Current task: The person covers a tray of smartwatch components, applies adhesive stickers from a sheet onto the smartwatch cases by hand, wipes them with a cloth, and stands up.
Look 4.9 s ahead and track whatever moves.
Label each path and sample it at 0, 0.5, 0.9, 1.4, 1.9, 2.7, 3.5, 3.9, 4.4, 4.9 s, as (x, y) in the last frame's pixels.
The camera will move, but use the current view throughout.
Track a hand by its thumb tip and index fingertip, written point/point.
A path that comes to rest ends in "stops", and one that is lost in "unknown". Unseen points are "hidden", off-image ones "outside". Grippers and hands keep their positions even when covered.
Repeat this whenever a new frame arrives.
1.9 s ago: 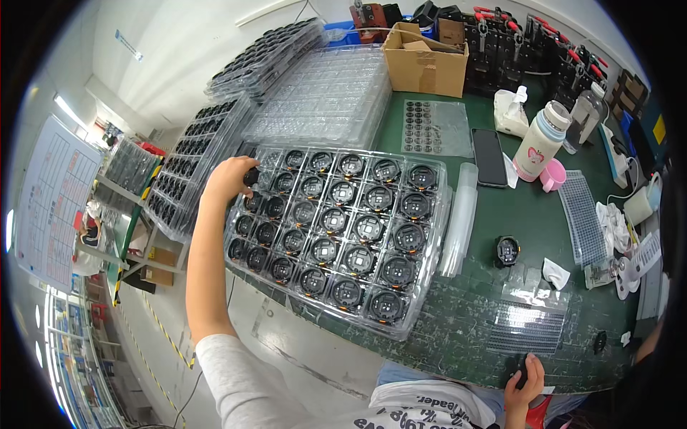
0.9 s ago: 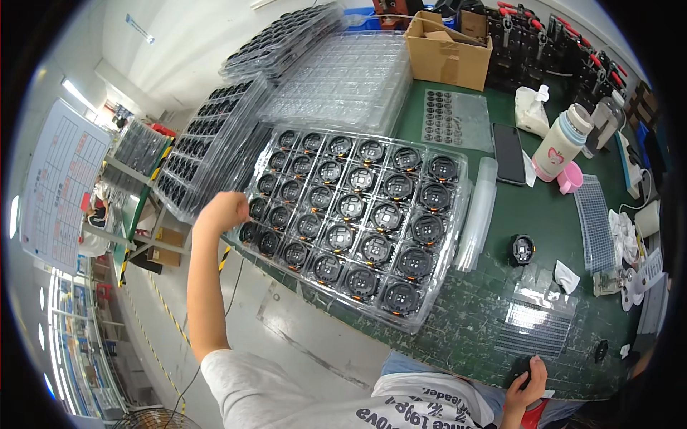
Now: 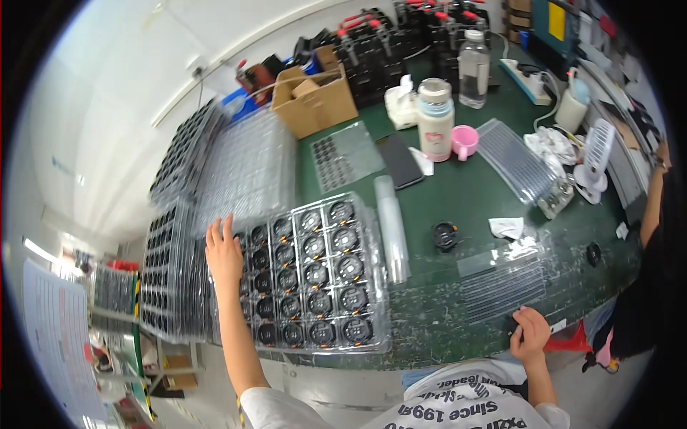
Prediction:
clear plastic tray: (245, 172) (240, 146) (148, 126) (294, 265) (293, 275) (270, 311) (287, 272) (295, 270) stops
left hand: (234, 241)/(229, 219) (201, 185)/(200, 185) (134, 234)/(127, 227) (214, 351)/(218, 336) (294, 354)/(283, 331) (269, 361)/(262, 356) (280, 324)/(273, 320) (278, 325)/(270, 321) (276, 329)/(266, 321) (493, 266)/(499, 254)
right hand: (521, 328)/(518, 315) (516, 330)/(514, 319) (517, 329)/(514, 318) (518, 327)/(515, 317) (519, 326)/(516, 317) (518, 328)/(514, 319) (513, 328)/(511, 319) (510, 331)/(510, 321) (565, 297)/(575, 286) (574, 262)/(598, 242)

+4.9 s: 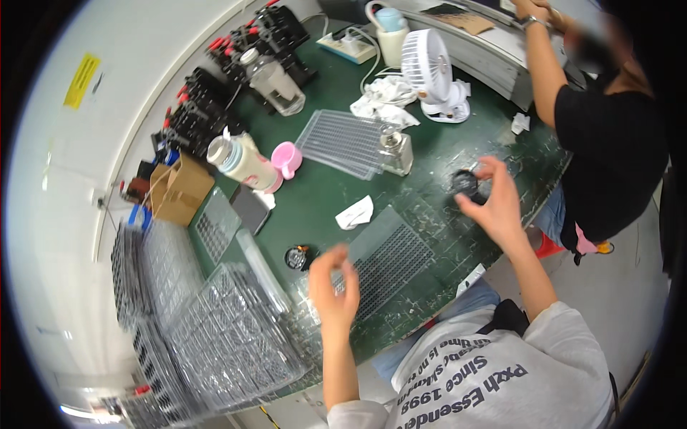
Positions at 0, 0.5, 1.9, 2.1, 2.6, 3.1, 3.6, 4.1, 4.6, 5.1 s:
black smartwatch case: (465, 184) (310, 246) (337, 243) (336, 243) (333, 245) (354, 250) stops
left hand: (344, 266)/(341, 254) (297, 241)/(295, 238) (326, 235)/(333, 223) (324, 235)/(330, 224) (321, 235)/(329, 228) (344, 237)/(354, 230) stops
right hand: (460, 200)/(479, 161) (370, 266)/(358, 247) (372, 243)/(370, 237) (372, 243)/(370, 237) (373, 244)/(374, 238) (360, 238)/(359, 237) (360, 242)/(358, 241) stops

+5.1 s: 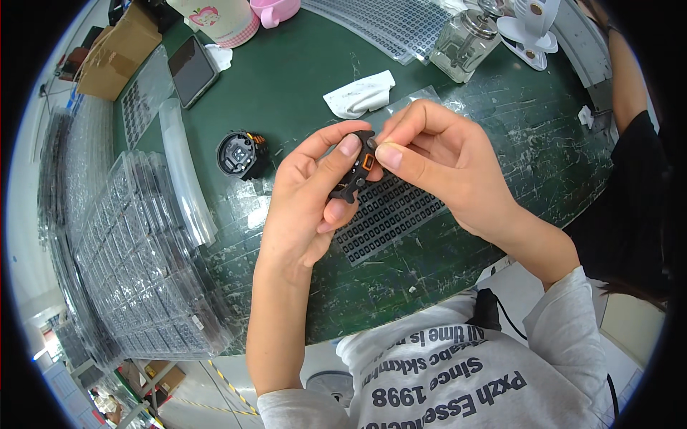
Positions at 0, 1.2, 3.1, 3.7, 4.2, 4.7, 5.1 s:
black smartwatch case: (355, 166) (359, 164) (353, 176) (347, 172) (338, 167) (321, 154) (234, 147)
small white wiping cloth: (360, 95) (376, 87) (389, 117) (352, 142) (408, 104) (342, 228) (350, 194)
left hand: (346, 135)/(364, 130) (353, 137)/(363, 128) (342, 143)/(370, 126) (337, 136)/(357, 122) (320, 130)/(348, 110) (290, 117)/(292, 96) (219, 133)/(210, 132)
right hand: (386, 157)/(385, 150) (387, 89)/(379, 83) (421, 152)/(406, 123) (385, 169)/(365, 147) (418, 127)/(414, 98) (379, 237)/(349, 232) (384, 203)/(359, 200)

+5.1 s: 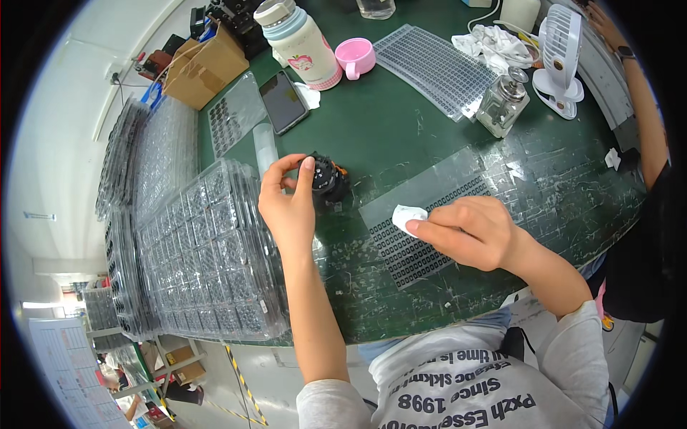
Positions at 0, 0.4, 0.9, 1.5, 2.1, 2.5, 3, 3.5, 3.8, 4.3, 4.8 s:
black smartwatch case: (321, 174) (325, 180) (307, 184) (312, 174) (202, 178) (197, 199) (214, 236) (221, 267) (226, 279) (240, 312) (251, 319)
stack of black smartwatch cases: (331, 188) (331, 188) (318, 187) (320, 181) (205, 181) (204, 196) (217, 223) (227, 253) (228, 259) (225, 236) (225, 236)
small white wiping cloth: (409, 219) (410, 217) (406, 216) (408, 197) (411, 185) (415, 170) (417, 166) (417, 170) (414, 174) (416, 170) (416, 167)
left hand: (310, 161)/(302, 159) (323, 166)/(283, 160) (317, 192)/(292, 157) (333, 180)/(308, 189) (210, 197)/(202, 163) (211, 216)/(199, 179) (224, 256)/(215, 218) (233, 285)/(222, 247) (238, 296)/(227, 257) (244, 328)/(242, 288) (255, 336)/(248, 305)
right hand: (432, 229)/(415, 222) (433, 234)/(416, 223) (428, 232)/(413, 222) (432, 216)/(421, 203) (429, 196)/(423, 187) (434, 177)/(428, 168) (434, 173)/(428, 164) (435, 176)/(430, 169) (432, 178)/(427, 171) (435, 174)/(430, 167) (435, 173)/(428, 165)

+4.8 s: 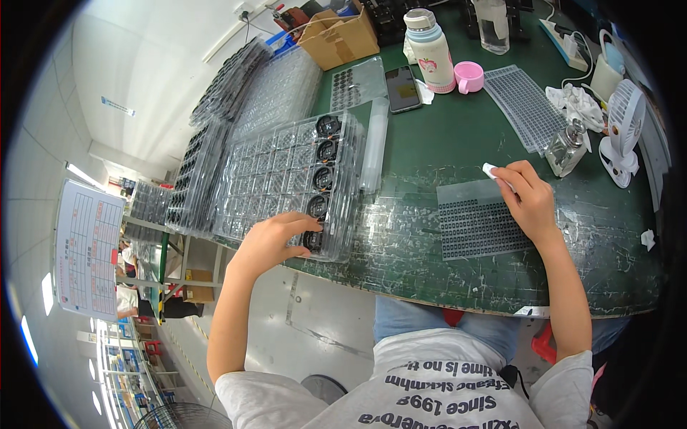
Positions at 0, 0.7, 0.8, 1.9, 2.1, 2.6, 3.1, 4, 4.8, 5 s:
small white wiping cloth: (489, 171) (475, 179) (475, 180) (483, 181) (485, 176) (493, 178) (521, 164) stops
black smartwatch case: hidden (610, 241) (610, 241) (615, 253) (616, 255) (368, 253) (451, 163) (458, 179) (470, 195) (469, 196)
left hand: (308, 256)/(316, 228) (313, 145)/(318, 120) (314, 144)/(321, 121) (600, 256)/(605, 223) (602, 275)/(613, 232) (389, 261)/(358, 244) (459, 189)/(443, 146) (452, 162)/(463, 165) (468, 176)/(476, 183) (467, 177)/(476, 184)
right hand: (502, 181)/(498, 171) (488, 190)/(485, 180) (489, 190)/(486, 182) (499, 185)/(495, 177) (501, 184)/(496, 176) (506, 182)/(502, 174) (485, 202)/(484, 186) (484, 213)/(487, 207) (489, 200)/(484, 195) (488, 201)/(484, 194)

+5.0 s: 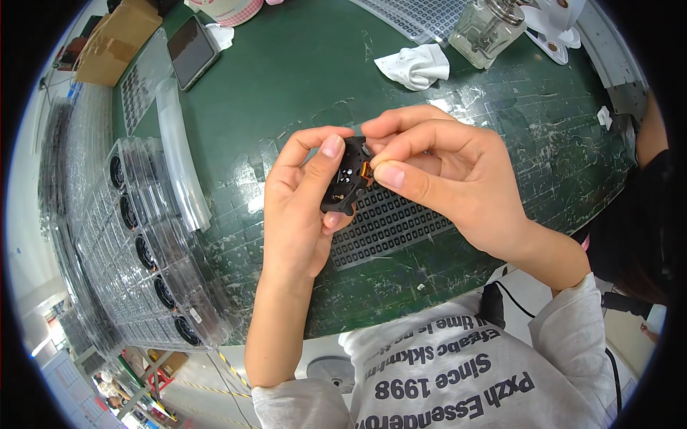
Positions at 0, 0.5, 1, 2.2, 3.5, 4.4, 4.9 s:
black smartwatch case: (348, 175) hidden hidden (350, 177) (264, 153) (255, 161) (255, 161)
black smartwatch case: hidden hidden hidden hidden (583, 134) (542, 145) (311, 148)
right hand: (390, 173)/(375, 159) (391, 169)/(379, 154) (390, 168)/(378, 153) (390, 181)/(384, 133) (374, 163)/(372, 148) (518, 154)/(565, 130) outside

